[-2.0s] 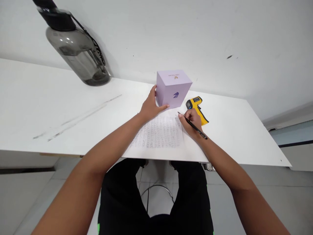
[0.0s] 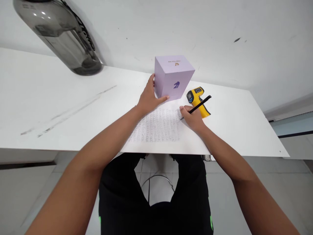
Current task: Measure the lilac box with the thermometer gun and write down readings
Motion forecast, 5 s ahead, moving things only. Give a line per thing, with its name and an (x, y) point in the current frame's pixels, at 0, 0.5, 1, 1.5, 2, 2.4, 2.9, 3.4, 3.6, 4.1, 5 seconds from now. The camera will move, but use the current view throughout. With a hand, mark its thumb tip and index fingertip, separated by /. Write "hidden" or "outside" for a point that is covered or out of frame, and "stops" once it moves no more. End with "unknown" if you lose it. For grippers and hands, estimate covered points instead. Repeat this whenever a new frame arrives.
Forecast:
lilac box: (173, 78) (173, 78) (174, 76) (171, 78) (169, 72) (170, 73) (166, 69) (169, 76) (172, 72) (161, 70) (167, 77)
yellow thermometer gun: (198, 100) (198, 100) (198, 100) (198, 100) (198, 100) (198, 100) (196, 99) (198, 98) (200, 93) (201, 91) (220, 91)
black pen: (196, 108) (195, 108) (194, 119) (189, 120) (178, 122) (166, 122) stops
left hand: (170, 100)/(156, 72) (169, 99)/(156, 73) (168, 100)/(150, 71) (168, 97)/(146, 68) (169, 95)/(150, 70) (167, 95)/(150, 71) (166, 91)/(148, 68) (167, 92)/(146, 66) (170, 96)/(148, 68) (162, 82)/(152, 78) (165, 87)/(152, 79)
right hand: (177, 106)/(189, 115) (177, 108)/(190, 115) (175, 112)/(173, 117) (173, 110)/(173, 109) (179, 111)/(173, 107) (182, 105)/(180, 101) (190, 105)/(198, 102) (191, 103)/(199, 98) (190, 103)/(198, 97) (189, 102)/(198, 94) (202, 96)/(192, 94)

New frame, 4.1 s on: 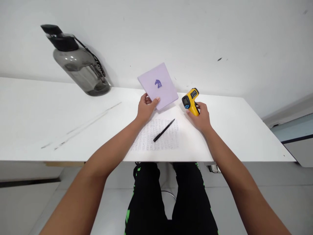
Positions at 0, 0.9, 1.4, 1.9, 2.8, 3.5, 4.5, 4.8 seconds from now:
lilac box: (158, 86) (164, 92) (167, 93) (169, 93) (170, 93) hidden (169, 93) (172, 94)
yellow thermometer gun: (191, 102) (191, 103) (181, 108) (178, 111) (176, 113) (175, 113) (174, 113) (168, 113)
left hand: (160, 96)/(151, 93) (163, 100)/(152, 94) (167, 105)/(155, 93) (169, 109)/(157, 92) (168, 111)/(155, 90) unknown
right hand: (186, 111)/(194, 104) (192, 106)/(186, 104) (174, 116)/(182, 115) (172, 119)/(181, 115) (172, 123)/(180, 116) (171, 124)/(178, 116) (172, 120)/(180, 116) (171, 118)/(180, 115)

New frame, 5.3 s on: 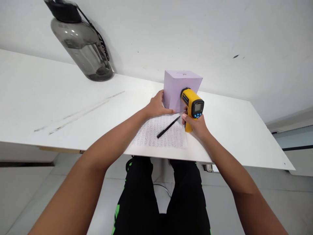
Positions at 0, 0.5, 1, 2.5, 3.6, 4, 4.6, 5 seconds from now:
lilac box: (180, 90) (181, 90) (169, 82) (165, 79) (169, 83) stops
yellow thermometer gun: (193, 106) (194, 106) (215, 99) (207, 100) (207, 98) stops
left hand: (176, 112)/(168, 93) (176, 113)/(169, 93) (169, 106)/(159, 89) (169, 103)/(156, 83) (169, 106)/(158, 89) (170, 106)/(160, 87) (170, 106)/(158, 89) (169, 106)/(157, 89)
right hand: (178, 114)/(184, 110) (178, 114)/(186, 111) (197, 101)/(204, 102) (193, 104)/(199, 101) (193, 102)/(200, 103) stops

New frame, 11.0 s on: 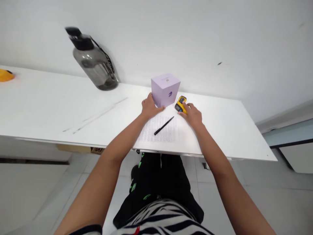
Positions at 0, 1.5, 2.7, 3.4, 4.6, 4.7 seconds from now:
yellow thermometer gun: (181, 105) (185, 111) stops
black pen: (164, 126) (191, 125) (189, 124) (190, 125) (189, 124) (194, 123)
right hand: (179, 114)/(182, 105) (173, 125)/(180, 132) (173, 127)/(183, 131) (173, 126)/(183, 131) (174, 126)/(184, 131) (176, 122)/(183, 129)

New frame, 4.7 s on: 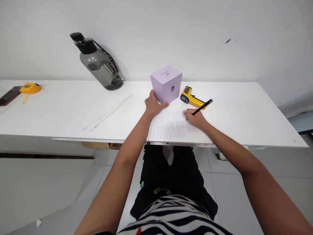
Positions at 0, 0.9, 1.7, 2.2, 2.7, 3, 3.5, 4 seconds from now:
yellow thermometer gun: (191, 98) (187, 95) (183, 92) (180, 94) stops
black pen: (200, 109) (176, 118) stops
left hand: (168, 104)/(156, 90) (169, 104)/(156, 89) (166, 99)/(155, 93) (168, 101)/(157, 93) stops
right hand: (181, 110)/(190, 117) (186, 101)/(191, 96) (187, 92)/(181, 98) (184, 94)/(180, 100) stops

